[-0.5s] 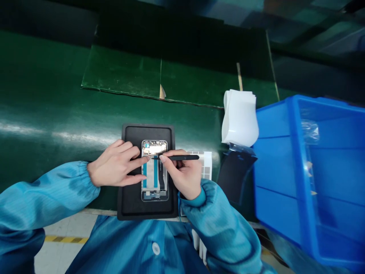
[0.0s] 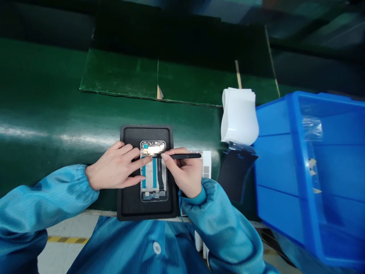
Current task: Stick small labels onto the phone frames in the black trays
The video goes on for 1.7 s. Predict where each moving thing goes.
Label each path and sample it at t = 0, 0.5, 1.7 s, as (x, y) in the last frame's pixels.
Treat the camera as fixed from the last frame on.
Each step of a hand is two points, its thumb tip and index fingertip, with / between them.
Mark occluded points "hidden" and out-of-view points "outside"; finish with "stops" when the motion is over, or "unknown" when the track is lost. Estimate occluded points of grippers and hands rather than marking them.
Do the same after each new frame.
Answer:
black tray with phone frame: (148, 173) (148, 173) (93, 160)
left hand: (144, 176)/(150, 157) (143, 177)/(147, 161) (74, 135)/(66, 140)

